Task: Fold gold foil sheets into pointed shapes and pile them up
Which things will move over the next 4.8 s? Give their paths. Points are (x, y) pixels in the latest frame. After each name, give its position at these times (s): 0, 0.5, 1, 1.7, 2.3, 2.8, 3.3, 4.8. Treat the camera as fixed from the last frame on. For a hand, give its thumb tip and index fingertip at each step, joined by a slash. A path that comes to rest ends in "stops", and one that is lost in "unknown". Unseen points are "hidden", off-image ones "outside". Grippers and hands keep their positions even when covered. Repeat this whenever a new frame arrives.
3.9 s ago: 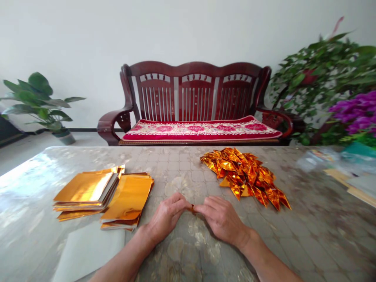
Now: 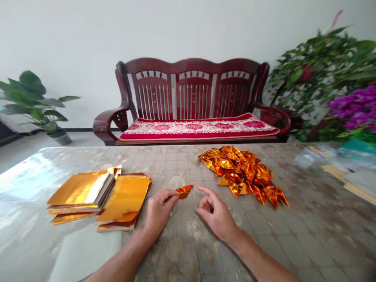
folded gold foil piece: (183, 192) (181, 190) (187, 200) (190, 208) (190, 209) (191, 210) (191, 210) (191, 207)
left hand: (177, 196)/(179, 196) (176, 194)/(177, 195) (181, 201)/(185, 203) (187, 209)/(192, 211) (188, 209)/(193, 211) (190, 212)/(194, 214) (189, 211)/(191, 215) (186, 208)/(190, 210)
right hand: (200, 210)/(198, 189) (208, 209)/(201, 206) (209, 206)/(201, 194) (198, 212)/(190, 213) (196, 212)/(190, 213) (197, 210)/(190, 213) (195, 212)/(189, 213) (197, 209)/(190, 208)

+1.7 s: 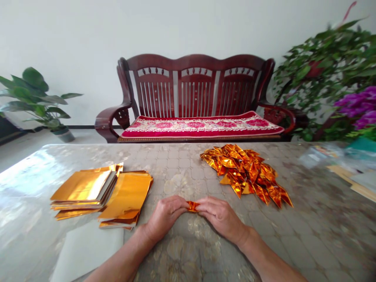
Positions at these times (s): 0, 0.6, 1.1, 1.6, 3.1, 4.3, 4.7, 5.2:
left hand: (189, 207)/(193, 210) (190, 207)/(194, 210) (192, 211)/(196, 213) (190, 209)/(193, 213) (187, 206)/(192, 209) (182, 202)/(185, 205) (188, 204)/(190, 207) (190, 204)/(191, 209)

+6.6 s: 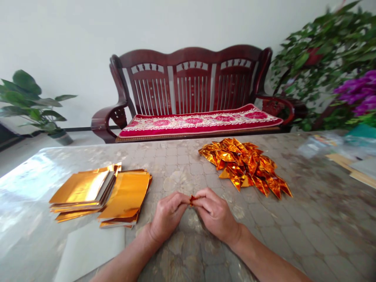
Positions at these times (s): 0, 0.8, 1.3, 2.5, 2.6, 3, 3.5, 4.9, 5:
left hand: (186, 201)/(190, 205) (187, 202)/(190, 207) (185, 196)/(183, 187) (182, 192)/(185, 196) (181, 192)/(184, 195) (186, 198)/(188, 201) (189, 197)/(192, 202) (176, 193)/(178, 198) (175, 193)/(177, 198)
right hand: (198, 203)/(190, 204) (197, 204)/(190, 205) (199, 196)/(193, 197) (198, 198)/(194, 198) (198, 198)/(194, 197) (198, 196)/(193, 197) (196, 195)/(195, 202) (207, 200)/(201, 194) (209, 202)/(200, 195)

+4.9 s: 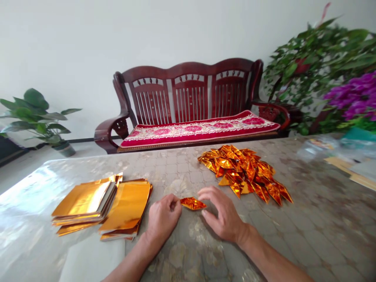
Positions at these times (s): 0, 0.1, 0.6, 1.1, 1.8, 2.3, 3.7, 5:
left hand: (176, 202)/(178, 208) (175, 202)/(177, 207) (178, 201)/(186, 196) (186, 209)/(192, 207) (185, 205)/(190, 206) (188, 212)/(196, 206) (188, 210)/(194, 208) (185, 208)/(191, 210)
right hand: (207, 209)/(200, 202) (208, 211)/(199, 204) (203, 202)/(200, 206) (202, 204)/(199, 207) (199, 204)/(195, 206) (199, 202)/(196, 211) (199, 206)/(197, 211) (201, 204)/(198, 208)

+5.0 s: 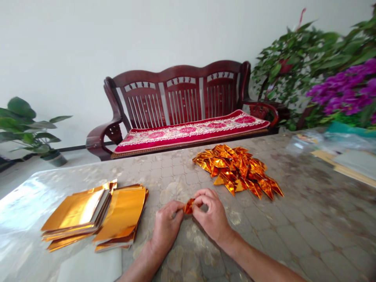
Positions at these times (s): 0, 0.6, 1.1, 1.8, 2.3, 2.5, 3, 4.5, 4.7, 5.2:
folded gold foil piece: (189, 207) (186, 201) (184, 200) (190, 206) (191, 207) (190, 208) (189, 208) (188, 211) (187, 212) (187, 215)
left hand: (181, 210)/(187, 211) (179, 204)/(182, 205) (183, 204)/(184, 206) (181, 212)/(187, 210) (185, 213)/(189, 212) (185, 212)/(189, 211) (185, 211)/(187, 213) (187, 212)/(185, 214) (188, 212)/(185, 215) (190, 216)/(184, 218)
right hand: (197, 205)/(194, 209) (201, 196)/(194, 197) (198, 201)/(189, 202) (200, 203)/(196, 207) (198, 207)/(193, 209) (197, 209)/(191, 210) (196, 210)/(189, 209) (193, 210)/(188, 211) (191, 211)/(188, 213) (189, 212)/(189, 215)

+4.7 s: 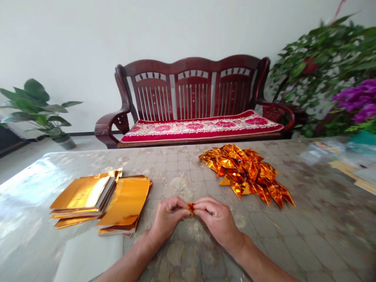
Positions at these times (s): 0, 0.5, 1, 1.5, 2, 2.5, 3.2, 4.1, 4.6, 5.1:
folded gold foil piece: (191, 209) (191, 212) (191, 217) (192, 224) (193, 213) (191, 206) (191, 210) (191, 212) (190, 206) (190, 204)
left hand: (191, 209)/(188, 212) (194, 213)/(187, 215) (195, 219)/(187, 220) (197, 226)/(190, 226) (192, 214)/(193, 215) (185, 206)/(189, 208) (185, 211)/(189, 214) (186, 214)/(190, 218) (185, 207)/(187, 211) (183, 204)/(185, 208)
right hand: (195, 209)/(192, 210) (193, 210)/(192, 213) (191, 215)/(193, 218) (192, 221)/(193, 223) (196, 215)/(193, 215) (204, 214)/(192, 208) (195, 213)/(189, 212) (195, 216)/(189, 215) (197, 209)/(191, 208) (198, 207)/(196, 209)

